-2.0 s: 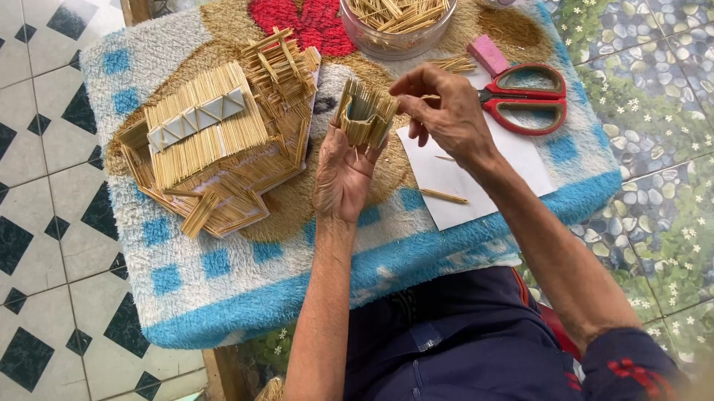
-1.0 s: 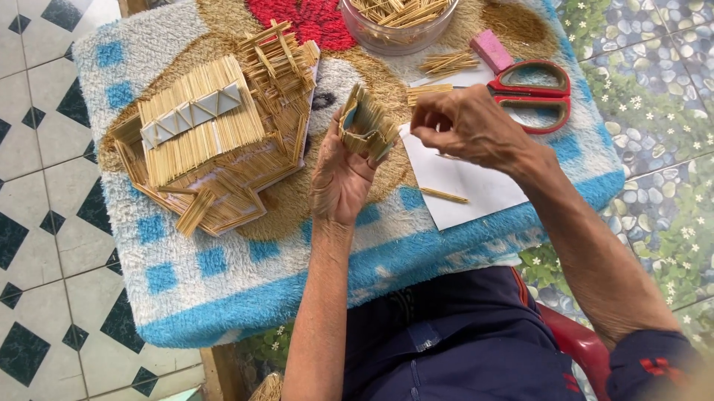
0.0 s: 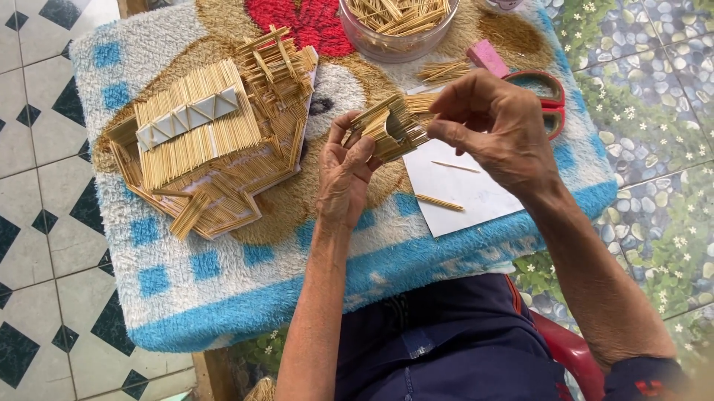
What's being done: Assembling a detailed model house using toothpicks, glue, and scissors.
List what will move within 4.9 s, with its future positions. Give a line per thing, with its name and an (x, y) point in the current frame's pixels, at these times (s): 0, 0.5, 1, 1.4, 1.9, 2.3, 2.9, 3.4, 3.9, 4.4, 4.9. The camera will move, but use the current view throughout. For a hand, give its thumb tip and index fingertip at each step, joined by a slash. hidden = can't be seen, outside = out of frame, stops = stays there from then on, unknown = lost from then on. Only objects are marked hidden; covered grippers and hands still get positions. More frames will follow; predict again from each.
small toothpick house section: (386, 128) (386, 126) (387, 128) (391, 131) (403, 138) (408, 151) (411, 132) (391, 127) (391, 135) (395, 140) (392, 141)
short toothpick piece: (431, 120) (408, 132) hidden hidden hidden hidden hidden hidden (438, 118) hidden hidden
left hand: (370, 141)/(358, 116) (377, 141)/(362, 115) (387, 138)/(367, 114) (387, 144)/(370, 116) (392, 143)/(368, 98) (402, 149)/(375, 100) (400, 148)/(389, 112) (400, 146)/(378, 121) (418, 154)/(376, 120) (416, 158)/(383, 128) (414, 156)/(381, 130)
right hand: (428, 128)/(437, 112) (413, 132)/(408, 129) (409, 135)/(407, 111) (413, 136)/(409, 117) (437, 124)/(434, 105) (411, 144)/(416, 138) (425, 122)/(430, 113) (414, 135)/(417, 127) (442, 124)/(448, 113) (412, 118)/(412, 114) (411, 124)/(409, 128)

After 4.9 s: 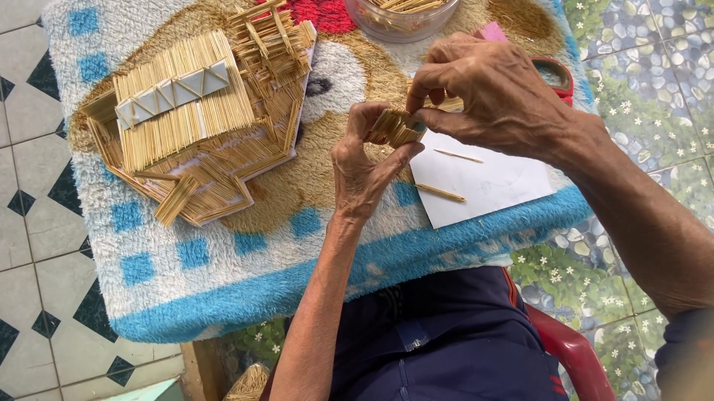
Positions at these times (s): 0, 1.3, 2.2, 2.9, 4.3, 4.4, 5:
small toothpick house section: (396, 128) (407, 128) (398, 136) (398, 136) (406, 194) (406, 197) (406, 217)
short toothpick piece: hidden (427, 101) hidden (434, 134) (492, 173) (480, 188) (440, 232)
left hand: (421, 145)/(387, 116) (419, 139)/(396, 109) (367, 118)/(376, 98) (368, 132)/(374, 110) (405, 226)/(381, 182) (397, 222)/(377, 185) (395, 238)/(379, 204)
right hand: (421, 110)/(418, 114) (439, 94)/(441, 91) (430, 132)/(428, 129) (435, 144)/(435, 136) (491, 191)/(496, 179) (478, 202)/(481, 193) (443, 240)/(455, 229)

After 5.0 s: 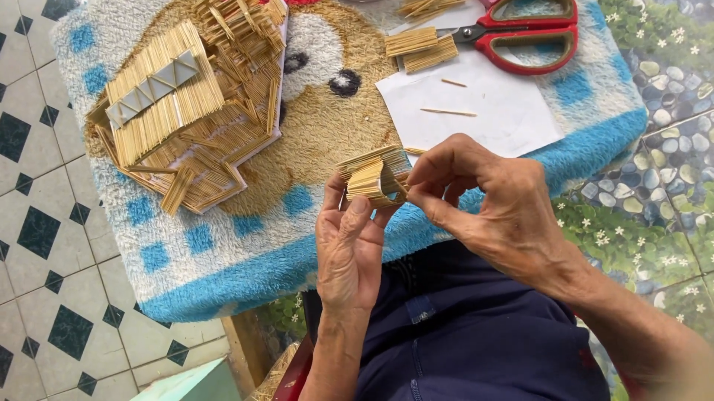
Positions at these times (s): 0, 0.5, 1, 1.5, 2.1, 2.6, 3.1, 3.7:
small toothpick house section: (376, 178) (373, 186) (369, 188) (375, 187) (382, 167) (404, 148) stops
short toothpick piece: (402, 187) (397, 193) (395, 192) (392, 188) (421, 165) (480, 145) (460, 176) (458, 181)
left hand: (361, 199)/(349, 168) (373, 211)/(355, 175) (374, 214)/(350, 181) (371, 205)/(354, 186) (381, 170)/(354, 129) (401, 148)/(394, 114) (454, 174)/(456, 164) (455, 186)/(454, 185)
right hand: (408, 196)/(415, 181) (405, 194)/(408, 178) (395, 191)/(401, 176) (405, 191)/(397, 182) (434, 172)/(430, 162) (490, 151)/(488, 144) (469, 181)/(477, 171) (462, 184)/(459, 161)

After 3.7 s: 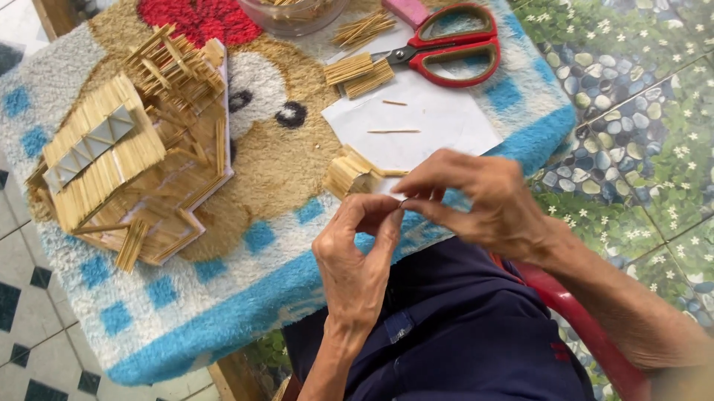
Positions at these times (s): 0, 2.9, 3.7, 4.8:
short toothpick piece: (400, 204) hidden hidden (425, 178)
red-handled scissors: (434, 50) (484, 202) (440, 210) (495, 116)
left hand: (399, 209)/(398, 208) (381, 213)/(370, 206) (381, 223)/(379, 220) (423, 188)/(425, 180)
right hand: (405, 207)/(398, 185) (487, 222)/(470, 188) (450, 264)/(436, 182) (492, 134)/(511, 117)

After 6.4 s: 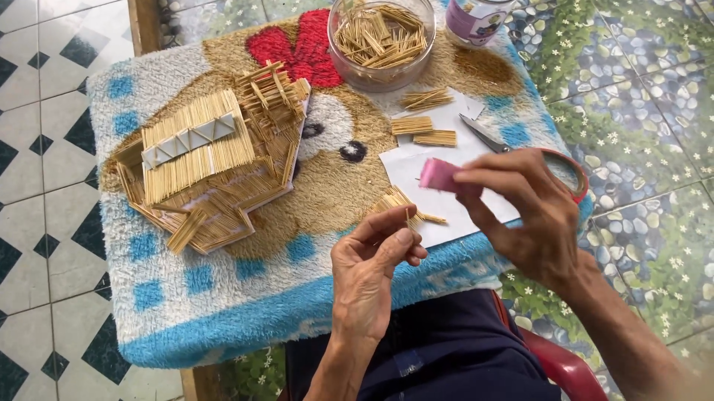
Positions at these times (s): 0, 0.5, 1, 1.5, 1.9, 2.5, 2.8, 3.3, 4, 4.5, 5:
small toothpick house section: (394, 203) (394, 203) (394, 203) (394, 203) (394, 203) (394, 203) (394, 203) (398, 208) (383, 210) (376, 218) (391, 245)
short toothpick piece: (407, 216) hidden hidden hidden hidden (464, 200) (463, 211) (455, 221) (439, 210) (436, 206) (427, 221)
pink block: (444, 176) (438, 198) (453, 174) (475, 100) (473, 106) stops
left hand: (410, 233)/(410, 213) (414, 235)/(407, 202) (434, 252)/(432, 192) (406, 235)/(387, 195) (418, 237)/(386, 196) (344, 245)/(348, 221) (355, 216)/(362, 186) (372, 200)/(381, 171) (364, 202)/(368, 186) (358, 213)/(348, 198) (369, 251)/(359, 233)
right hand: (450, 208)/(456, 196) (453, 221)/(450, 206) (466, 208)/(468, 186) (478, 118)/(485, 101) (427, 231)/(417, 223) (462, 194)/(461, 199) (459, 202)/(461, 210) (452, 219)/(455, 229) (438, 206)/(437, 214) (435, 203)/(434, 207) (427, 225)/(442, 202)

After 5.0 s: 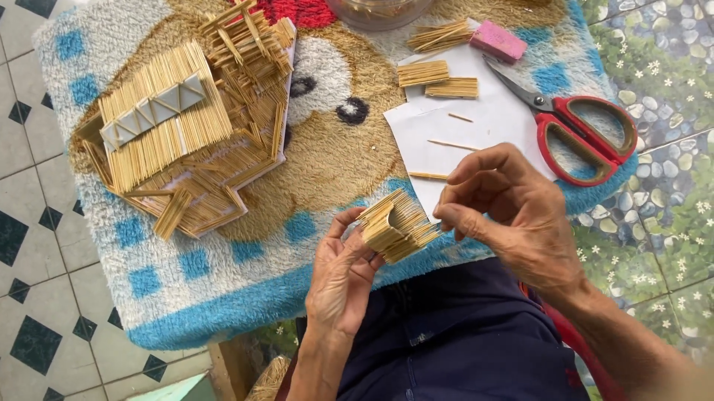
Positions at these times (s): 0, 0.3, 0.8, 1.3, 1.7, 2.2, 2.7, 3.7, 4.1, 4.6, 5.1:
small toothpick house section: (396, 225) (394, 227) (398, 220) (389, 218) (383, 224) (393, 229) (397, 232) (402, 228) (400, 231) (409, 236) (391, 222)
short toothpick piece: (438, 208) (441, 203) (436, 201) (424, 218) (409, 226) (413, 228) (417, 233) hidden hidden (419, 241) (401, 222)
left hand: (371, 236)/(359, 211) (367, 231)/(365, 210) (357, 219)/(376, 198) (391, 244)/(366, 199) (393, 249)/(362, 206) (404, 253)/(374, 212) (407, 257)/(376, 216) (405, 248)/(382, 211) (404, 248)/(382, 212) (395, 247)/(381, 211) (382, 241)/(362, 202)
right hand: (438, 213)/(457, 184) (443, 222)/(449, 209) (439, 223)/(444, 207) (425, 231)/(425, 217) (413, 235)/(416, 225) (416, 235)/(423, 229) (420, 235)/(435, 230) (423, 233)/(433, 226) (421, 233)/(427, 225) (437, 220)/(439, 216) (415, 233)/(415, 224)

